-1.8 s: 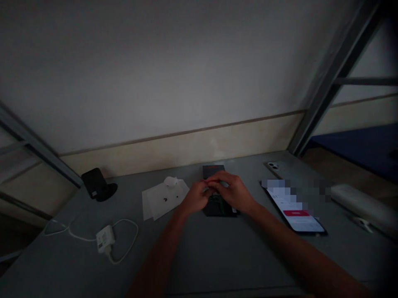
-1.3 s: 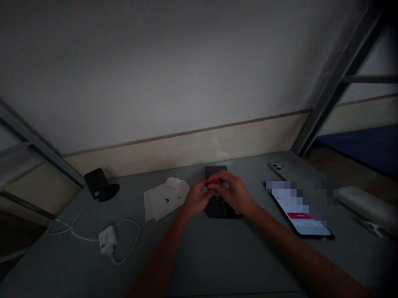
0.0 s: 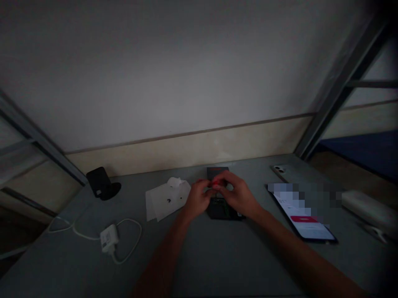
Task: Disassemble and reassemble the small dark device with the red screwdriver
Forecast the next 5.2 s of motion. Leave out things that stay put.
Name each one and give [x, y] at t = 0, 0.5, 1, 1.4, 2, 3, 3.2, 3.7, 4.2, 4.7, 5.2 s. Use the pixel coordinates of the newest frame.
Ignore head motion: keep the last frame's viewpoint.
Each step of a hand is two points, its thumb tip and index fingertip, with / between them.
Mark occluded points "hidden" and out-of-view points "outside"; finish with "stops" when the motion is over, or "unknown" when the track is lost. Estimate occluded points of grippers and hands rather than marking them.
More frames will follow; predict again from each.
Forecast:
red screwdriver: [216, 183] [218, 182] [220, 181] [217, 189] [223, 180] [224, 178] [225, 178] [227, 179] [226, 180] [225, 183] [224, 186]
dark device body with circuit board: [224, 209] [224, 210] [224, 210] [224, 210] [220, 202] [223, 205] stops
left hand: [216, 189]/[218, 189] [183, 194]/[187, 193] [179, 196]/[181, 199] [191, 189]/[192, 194] [209, 190]/[210, 194] [219, 197]/[218, 199] [219, 197]/[220, 199] [220, 196]/[222, 199] [220, 198]/[222, 200] [221, 200]/[225, 205] [221, 199]/[226, 205]
right hand: [216, 185]/[214, 185] [214, 185]/[219, 185] [215, 184]/[219, 186] [212, 194]/[216, 195] [220, 179]/[222, 180] [222, 182]/[220, 178] [222, 182]/[220, 179] [224, 182]/[221, 179] [223, 185]/[220, 180] [223, 187]/[221, 187] [224, 190]/[219, 189]

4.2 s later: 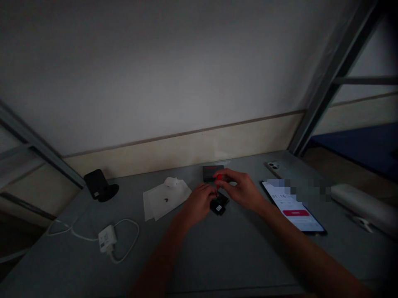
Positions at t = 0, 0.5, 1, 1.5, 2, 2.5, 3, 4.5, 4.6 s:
red screwdriver: [220, 178] [219, 181] [218, 184] [218, 186] [219, 187] [219, 185] [220, 185] [222, 178] hidden
left hand: [215, 196]/[217, 199] [216, 198]/[220, 203] [216, 198]/[221, 203] [217, 198]/[222, 201] [216, 199]/[223, 201] [219, 192]/[222, 195] [222, 193]/[223, 192] [164, 191]/[167, 192] [174, 186]/[177, 187]
right hand: [217, 183]/[214, 178] [217, 186]/[215, 185] [218, 188]/[214, 188] [220, 190]/[213, 190] [217, 192]/[216, 192] [221, 185]/[213, 185] [216, 188]/[218, 189] [226, 177]/[220, 179] [224, 180]/[218, 177]

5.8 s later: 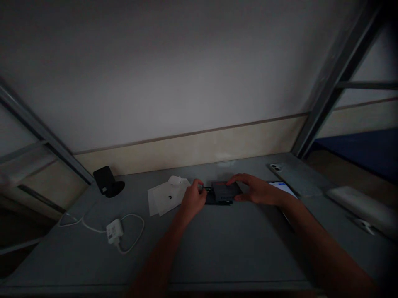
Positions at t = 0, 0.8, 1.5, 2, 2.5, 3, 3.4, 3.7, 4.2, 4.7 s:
dark gray device casing: [226, 190] [234, 174] [233, 186] [232, 189] [228, 194] [221, 196] [219, 190] [219, 190] [220, 189] [222, 194]
left hand: [204, 190]/[205, 185] [204, 196]/[206, 194] [203, 190]/[203, 186] [202, 189]/[202, 185] [207, 189]/[206, 187] [208, 190]/[209, 188] [165, 190]/[171, 191] [166, 196]/[169, 196] [168, 194]/[170, 198] [208, 183]/[210, 189]
right hand: [235, 199]/[228, 186] [234, 176]/[240, 174] [242, 196]/[226, 181] [242, 198]/[227, 179] [236, 207]/[223, 186] [225, 211]/[214, 186] [221, 201]/[219, 177] [223, 200]/[222, 184] [230, 199]/[225, 182] [228, 182]/[231, 192]

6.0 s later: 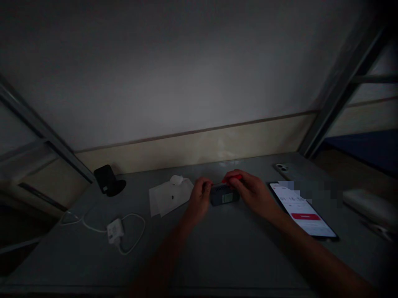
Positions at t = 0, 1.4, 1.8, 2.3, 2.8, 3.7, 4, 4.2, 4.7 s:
red screwdriver: [234, 177] [233, 177] [231, 178] [226, 180] [228, 179] [232, 179] [231, 178] [229, 179] [228, 180]
left hand: [210, 182]/[213, 187] [212, 193]/[222, 194] [213, 197]/[223, 193] [213, 196]/[219, 192] [212, 195]/[215, 194] [213, 191]/[216, 190] [216, 192]/[217, 192] [217, 194]/[219, 194] [214, 196]/[219, 194]
right hand: [230, 179]/[226, 182] [228, 180]/[225, 171] [226, 183]/[223, 171] [226, 185]/[218, 173] [227, 184]/[221, 174] [229, 184]/[224, 175] [228, 184]/[224, 173] [227, 186]/[223, 176] [225, 186]/[221, 176]

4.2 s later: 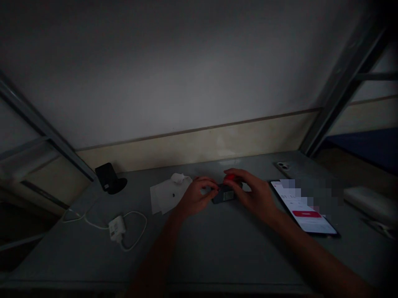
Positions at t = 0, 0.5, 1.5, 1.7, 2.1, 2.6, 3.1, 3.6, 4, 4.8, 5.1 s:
red screwdriver: [230, 177] [229, 178] [232, 176] [230, 177] [229, 178] [230, 178] [230, 180] [229, 182] [229, 181] [227, 177] [221, 175]
left hand: [218, 193]/[220, 193] [216, 194]/[220, 192] [215, 196]/[219, 193] [216, 196]/[219, 193] [215, 195]/[218, 191] [215, 194]/[219, 193] [216, 194]/[220, 194] [214, 200]/[220, 195] [216, 200]/[221, 194] stops
right hand: [228, 184]/[225, 175] [227, 184]/[223, 174] [231, 179]/[224, 171] [229, 180]/[223, 173] [229, 182]/[221, 175] [230, 182]/[222, 175] [230, 184]/[222, 178] [230, 185]/[222, 181] [230, 185]/[222, 180] [228, 182]/[219, 175] [222, 177]/[215, 177]

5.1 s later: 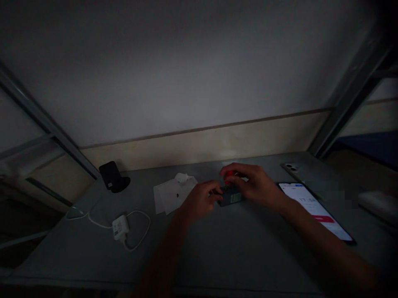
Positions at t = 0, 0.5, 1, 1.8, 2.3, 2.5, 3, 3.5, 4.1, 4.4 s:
left hand: [222, 198]/[222, 197] [223, 197]/[221, 196] [223, 194]/[224, 191] [224, 193]/[223, 192] [221, 193]/[222, 191] [221, 193]/[222, 192] [222, 192]/[222, 192] [222, 193]/[222, 193] [221, 191]/[223, 190] [222, 189]/[223, 188]

